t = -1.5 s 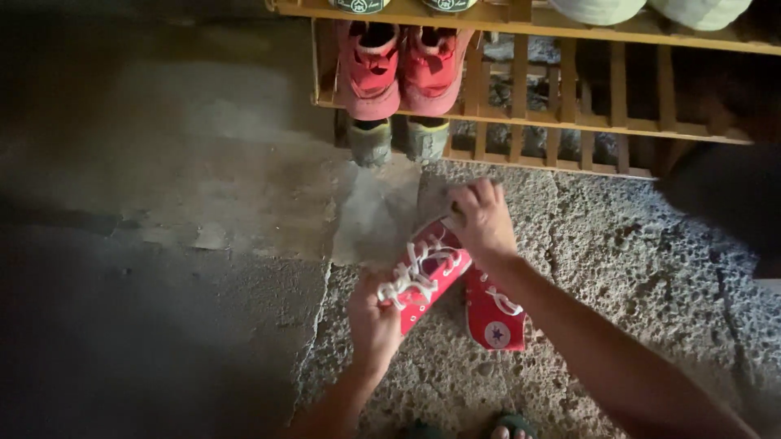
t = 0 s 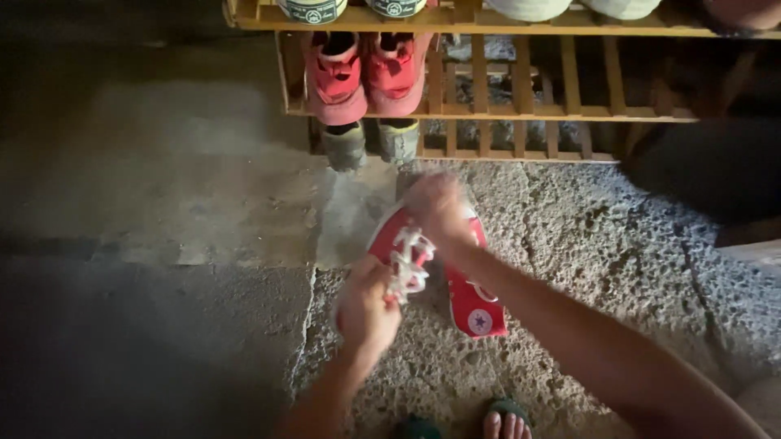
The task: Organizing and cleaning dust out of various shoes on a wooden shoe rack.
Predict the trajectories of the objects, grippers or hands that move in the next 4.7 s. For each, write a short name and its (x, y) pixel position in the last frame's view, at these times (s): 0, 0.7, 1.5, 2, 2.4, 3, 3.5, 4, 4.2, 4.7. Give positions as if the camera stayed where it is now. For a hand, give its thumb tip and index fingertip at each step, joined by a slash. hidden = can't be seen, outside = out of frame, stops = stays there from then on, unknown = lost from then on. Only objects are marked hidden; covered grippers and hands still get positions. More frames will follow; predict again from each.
red high-top sneaker: (397, 256) (379, 268) stops
red high-top sneaker: (476, 287) (476, 287) (438, 263) (448, 271) (441, 271) (449, 265) (454, 266) (445, 249) (439, 252) (451, 239)
gray cleaning rag: (425, 193) (494, 216) (492, 217) (450, 196) (448, 193) (458, 200) (474, 194) (465, 176) (433, 203) (281, 270)
left hand: (388, 286)/(393, 290) (477, 332)/(494, 288) (431, 317)/(410, 294) (442, 319)/(443, 314) (427, 319)/(429, 314) (446, 307)/(447, 297) (454, 295)/(449, 287) (438, 265)/(427, 257) (402, 229)/(403, 218) (303, 286)/(268, 258)
right hand: (415, 202)/(408, 204) (489, 211)/(513, 199) (476, 191)/(487, 200) (435, 209)/(433, 190) (431, 218)/(426, 198) (466, 182)/(464, 184) (459, 197)/(474, 170) (443, 188)/(459, 157) (409, 210)/(433, 180) (410, 298)/(426, 282)

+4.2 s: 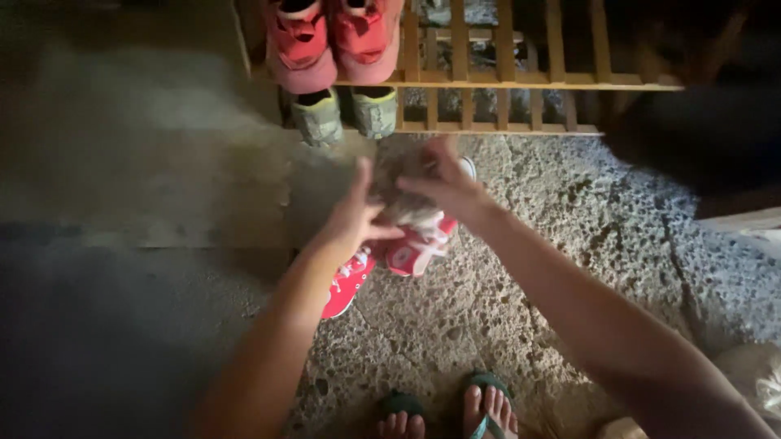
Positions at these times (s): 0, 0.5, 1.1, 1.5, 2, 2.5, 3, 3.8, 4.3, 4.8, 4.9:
red high-top sneaker: (348, 278) (348, 278) (364, 250) (378, 269) (257, 256) (245, 231) (300, 224) (415, 251) (477, 98) (457, 60) (455, 79)
red high-top sneaker: (427, 234) (440, 220) (441, 222) (453, 237) (558, 202) (572, 198) (536, 238) (498, 289) (548, 105) (523, 85) (519, 89)
gray cleaning rag: (409, 189) (262, 258) (251, 286) stops
left hand: (389, 210)/(390, 199) (286, 269)/(249, 241) (356, 295)/(354, 284) (384, 277)/(372, 280) (287, 227)/(274, 219) (262, 217)/(259, 207) (306, 199)/(298, 201) (406, 295)/(417, 248) (472, 158)/(486, 114) (479, 82)/(475, 69) (471, 108)/(460, 65)
right hand: (395, 191)/(421, 159) (398, 281)/(415, 264) (415, 264)/(430, 257) (456, 253)/(460, 240) (574, 192)/(568, 197) (576, 190)/(569, 189) (564, 233)/(561, 235) (500, 298)/(455, 239) (537, 181)/(548, 161) (512, 92)/(528, 69) (519, 95)/(546, 57)

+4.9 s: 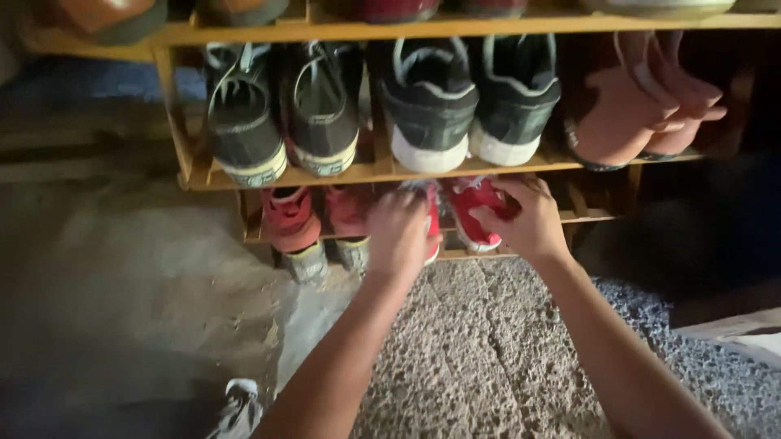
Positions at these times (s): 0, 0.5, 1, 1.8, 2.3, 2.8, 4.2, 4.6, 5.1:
red high-top sneaker: (421, 217) (425, 195) (424, 195) hidden hidden (411, 204) stops
red high-top sneaker: (478, 212) (472, 198) (481, 201) hidden hidden (467, 196) stops
gray cleaning rag: (238, 411) (238, 411) (238, 411) (238, 411) (238, 411) (238, 411) (235, 385) (368, 355) (479, 317)
beige low-top sneaker: hidden hidden outside outside outside (512, 329) (409, 311) stops
beige low-top sneaker: hidden hidden outside outside outside (562, 342) (447, 298) (458, 309) (458, 309)
left hand: (441, 230)/(427, 198) (440, 233)/(433, 218) (453, 218)/(451, 181) outside outside (504, 392)/(501, 379) (253, 364)/(237, 363) (364, 338)/(356, 330) (472, 328)/(453, 289)
right hand: (478, 219)/(494, 189) (472, 205)/(466, 194) (460, 230)/(494, 192) outside outside (523, 397)/(529, 380) (437, 351)/(435, 337) (420, 309)/(408, 301) (490, 297)/(483, 276)

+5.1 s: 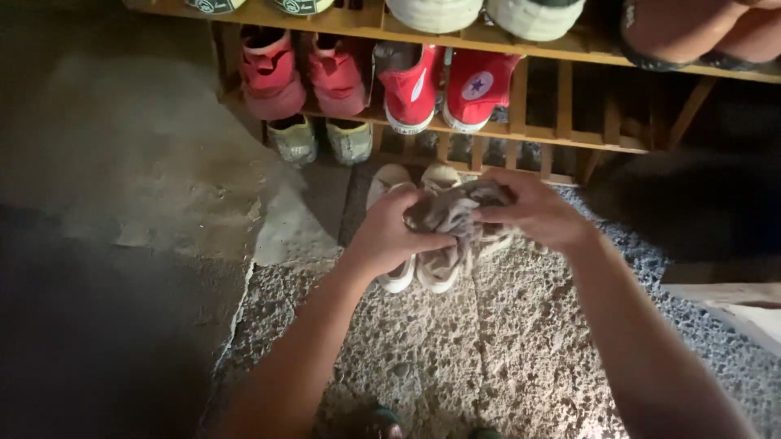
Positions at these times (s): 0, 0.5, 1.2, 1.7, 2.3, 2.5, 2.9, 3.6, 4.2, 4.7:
gray cleaning rag: (458, 222) (486, 242) (488, 210) (456, 268) (479, 256) (480, 251) (476, 255) (481, 257) (488, 277) (464, 256)
beige low-top sneaker: (441, 232) (441, 232) (441, 232) (441, 232) (462, 239) (464, 234) (463, 233) (457, 236) (463, 250) (465, 255)
left hand: (450, 240)/(438, 199) (460, 277)/(454, 213) (463, 210)/(466, 196) (432, 228)/(432, 218) (450, 240)/(444, 237) (471, 244)/(463, 242) (466, 254)/(464, 249) (463, 247)/(460, 241) (461, 240)/(464, 235) (407, 205)/(404, 195)
right hand: (478, 214)/(476, 193) (514, 178)/(496, 188) (478, 236)/(486, 153) (468, 287)/(461, 261) (486, 264)/(492, 252) (487, 275)/(490, 253) (472, 256)/(476, 256) (485, 278)/(480, 270) (484, 251)/(478, 267) (467, 270)/(463, 228)

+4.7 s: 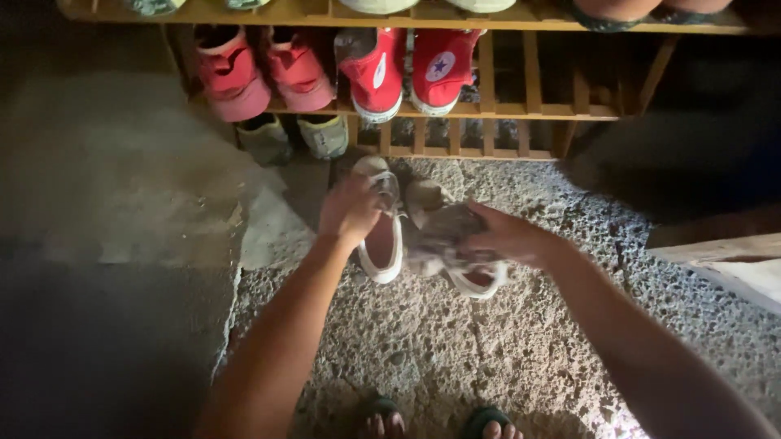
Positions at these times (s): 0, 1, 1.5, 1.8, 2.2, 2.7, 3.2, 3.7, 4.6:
gray cleaning rag: (445, 239) (380, 247) (385, 259) (463, 249) (459, 252) (425, 234) (292, 300) (317, 331) (317, 331)
beige low-top sneaker: (378, 219) (378, 232) (385, 235) (389, 238) (389, 238) (389, 238) (389, 238) (386, 234) (390, 248)
beige low-top sneaker: (454, 241) (454, 241) (454, 241) (452, 235) (445, 238) (444, 242) (444, 242) (445, 232) (494, 226)
left hand: (388, 195)/(385, 186) (381, 231)/(381, 224) (392, 226)/(406, 229) (447, 232)/(436, 215) (441, 237)/(437, 247) (441, 202)/(438, 190) (321, 287)/(317, 259) (389, 226)/(400, 234) (346, 225)/(360, 233)
right hand: (450, 253)/(444, 213) (395, 299)/(390, 273) (393, 218)/(402, 223) (501, 270)/(484, 243) (460, 267)/(466, 267) (430, 216)/(444, 192) (464, 208)/(473, 228) (474, 230)/(467, 228) (468, 234)/(474, 207)

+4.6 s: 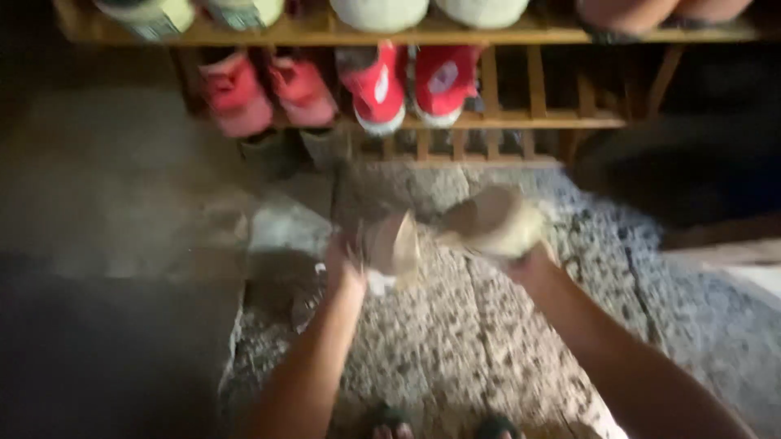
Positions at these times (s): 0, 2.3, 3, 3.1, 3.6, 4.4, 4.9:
beige low-top sneaker: (388, 248) (350, 217) (368, 256) (373, 264) (383, 267) (390, 261) (401, 249)
beige low-top sneaker: (491, 223) (495, 218) (472, 237) (462, 240) (463, 253) (443, 249) (458, 238)
left hand: (344, 226)/(357, 234) (352, 241)/(346, 232) (335, 245)/(343, 231) (366, 256)/(377, 245) (407, 276)/(398, 271) (401, 281)/(381, 296) (376, 297)/(366, 275)
right hand: (466, 232)/(471, 205) (501, 236)/(507, 233) (491, 227)/(486, 228) (500, 236)/(489, 235) (463, 262)/(465, 249) (459, 276)/(477, 271) (496, 275)/(499, 273)

